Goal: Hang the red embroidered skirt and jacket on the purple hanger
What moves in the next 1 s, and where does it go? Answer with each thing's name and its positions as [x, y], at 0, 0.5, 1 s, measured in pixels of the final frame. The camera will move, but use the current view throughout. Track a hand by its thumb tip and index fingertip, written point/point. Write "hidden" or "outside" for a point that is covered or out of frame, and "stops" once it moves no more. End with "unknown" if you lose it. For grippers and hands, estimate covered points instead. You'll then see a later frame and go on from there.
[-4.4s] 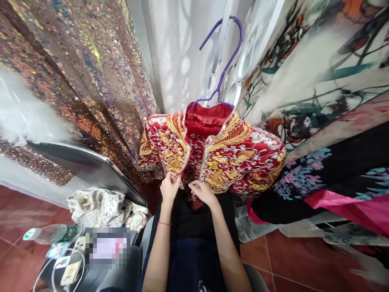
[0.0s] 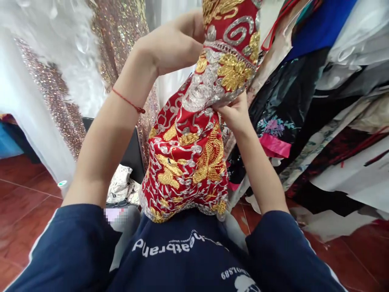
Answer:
red and gold embroidered jacket: [191, 142] [188, 135] [153, 126]
right hand: [205, 100]/[208, 91] [192, 77]/[197, 75] [160, 109]/[152, 98]

